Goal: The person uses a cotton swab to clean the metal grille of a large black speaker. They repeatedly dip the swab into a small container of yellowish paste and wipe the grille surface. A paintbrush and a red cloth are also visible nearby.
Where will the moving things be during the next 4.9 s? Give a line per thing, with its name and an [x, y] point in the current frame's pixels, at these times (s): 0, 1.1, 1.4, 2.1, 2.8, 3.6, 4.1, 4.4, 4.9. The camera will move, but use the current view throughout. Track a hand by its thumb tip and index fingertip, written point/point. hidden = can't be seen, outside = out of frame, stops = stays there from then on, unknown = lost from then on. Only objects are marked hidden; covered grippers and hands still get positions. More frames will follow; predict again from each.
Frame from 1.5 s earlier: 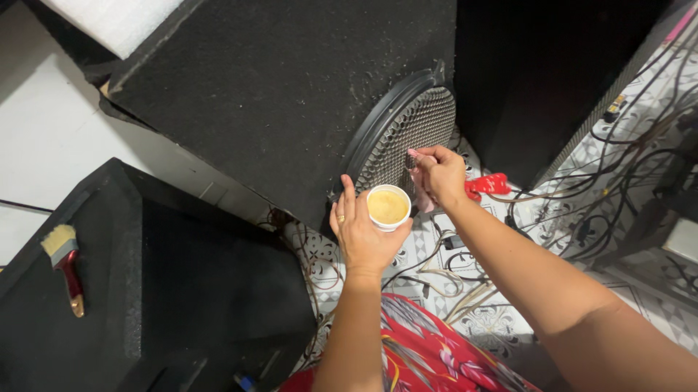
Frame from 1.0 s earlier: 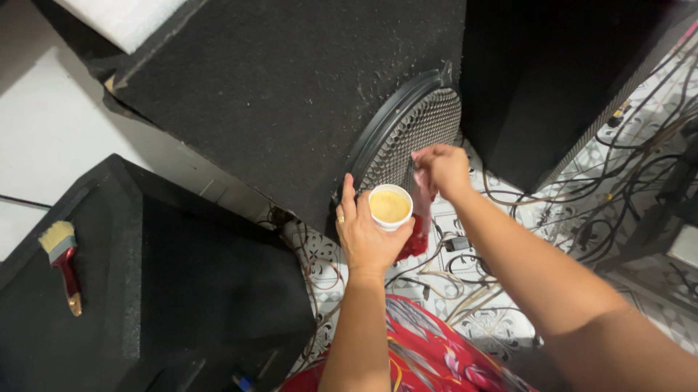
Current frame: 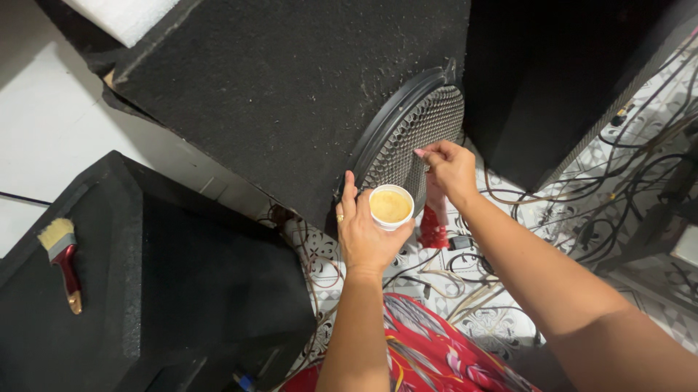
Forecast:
right hand: [419, 153]/[420, 155] [430, 154]/[429, 156] [430, 149]/[431, 152] [436, 154]/[433, 155] [430, 151]/[431, 155] [432, 147]/[433, 150] [430, 148]/[429, 150] [431, 150]/[429, 150] [434, 150]/[434, 153]

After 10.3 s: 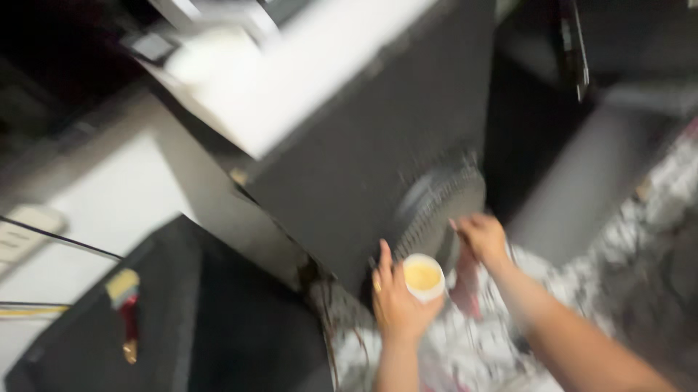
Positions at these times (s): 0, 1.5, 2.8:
small white tub of yellow paste: [422, 277] [153, 345] [119, 390]
red and pink cloth: [467, 278] [450, 310] [478, 337]
red-handled paintbrush: [128, 311] [128, 311] [389, 276]
left hand: [440, 290]/[409, 262] [135, 323]/[112, 338] [379, 325]/[368, 293]
right hand: [460, 221]/[463, 232] [446, 244]/[442, 245] [487, 273]/[482, 270]

